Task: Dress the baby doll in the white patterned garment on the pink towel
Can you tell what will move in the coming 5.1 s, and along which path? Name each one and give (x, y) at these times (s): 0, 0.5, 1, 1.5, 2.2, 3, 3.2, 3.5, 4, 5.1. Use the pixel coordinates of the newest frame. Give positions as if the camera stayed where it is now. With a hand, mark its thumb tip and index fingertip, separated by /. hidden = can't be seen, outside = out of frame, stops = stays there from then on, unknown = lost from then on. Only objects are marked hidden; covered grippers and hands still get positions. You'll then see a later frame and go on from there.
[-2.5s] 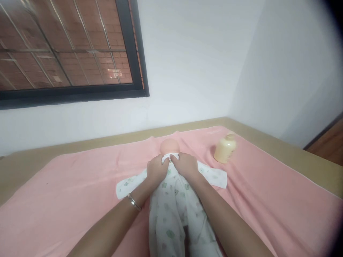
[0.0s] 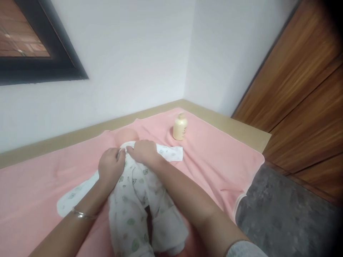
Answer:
right hand: (128, 147)/(136, 152) (129, 148)/(136, 153) (127, 147)/(136, 153) (135, 147)/(138, 153) (130, 155)/(131, 157) (128, 147)/(134, 154) (125, 152)/(132, 157) (127, 147)/(135, 154) (129, 147)/(139, 153) (129, 147)/(138, 151)

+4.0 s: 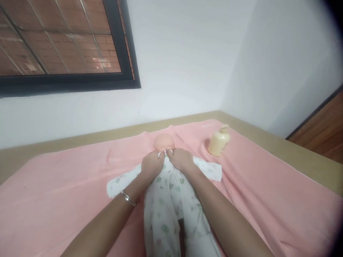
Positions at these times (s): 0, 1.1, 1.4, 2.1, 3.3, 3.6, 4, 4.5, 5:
left hand: (162, 152)/(160, 157) (163, 151)/(160, 156) (163, 150)/(160, 157) (163, 150)/(160, 157) (163, 159)/(155, 161) (158, 158)/(151, 160) (155, 156)/(152, 161) (153, 164)/(148, 164) (147, 161)/(148, 158)
right hand: (168, 149)/(173, 156) (167, 148)/(172, 154) (167, 147)/(172, 154) (168, 147)/(172, 154) (182, 157)/(182, 157) (177, 155)/(179, 155) (171, 151)/(174, 153) (174, 154)/(174, 156) (186, 141)/(181, 139)

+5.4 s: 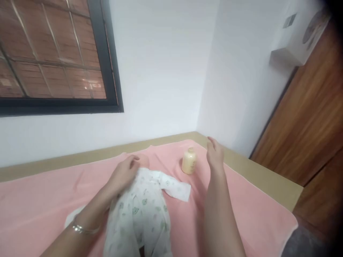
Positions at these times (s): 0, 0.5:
left hand: (140, 163)/(141, 163) (176, 144)/(186, 150)
right hand: (208, 143)/(206, 137) (189, 145)/(185, 141)

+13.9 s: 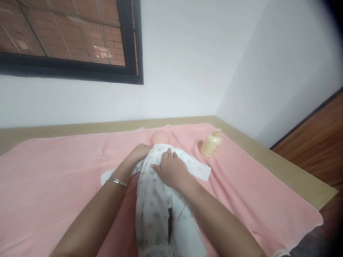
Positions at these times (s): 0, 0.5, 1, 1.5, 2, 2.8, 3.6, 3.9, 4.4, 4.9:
right hand: (154, 163)/(165, 152) (148, 166)/(153, 149) (159, 151)/(169, 148) (166, 144)/(167, 152) (163, 144)/(167, 152) (163, 144)/(168, 151) (166, 145)/(168, 150) (166, 145)/(168, 152) (164, 144)/(168, 152) (169, 146)/(169, 151)

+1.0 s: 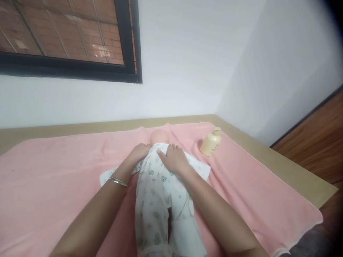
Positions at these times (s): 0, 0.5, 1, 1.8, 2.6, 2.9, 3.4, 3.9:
right hand: (158, 151)/(168, 148) (166, 144)/(167, 151) (162, 143)/(167, 152) (163, 143)/(167, 150) (165, 144)/(167, 150) (165, 144)/(168, 151) (164, 144)/(167, 151) (168, 145)/(168, 150)

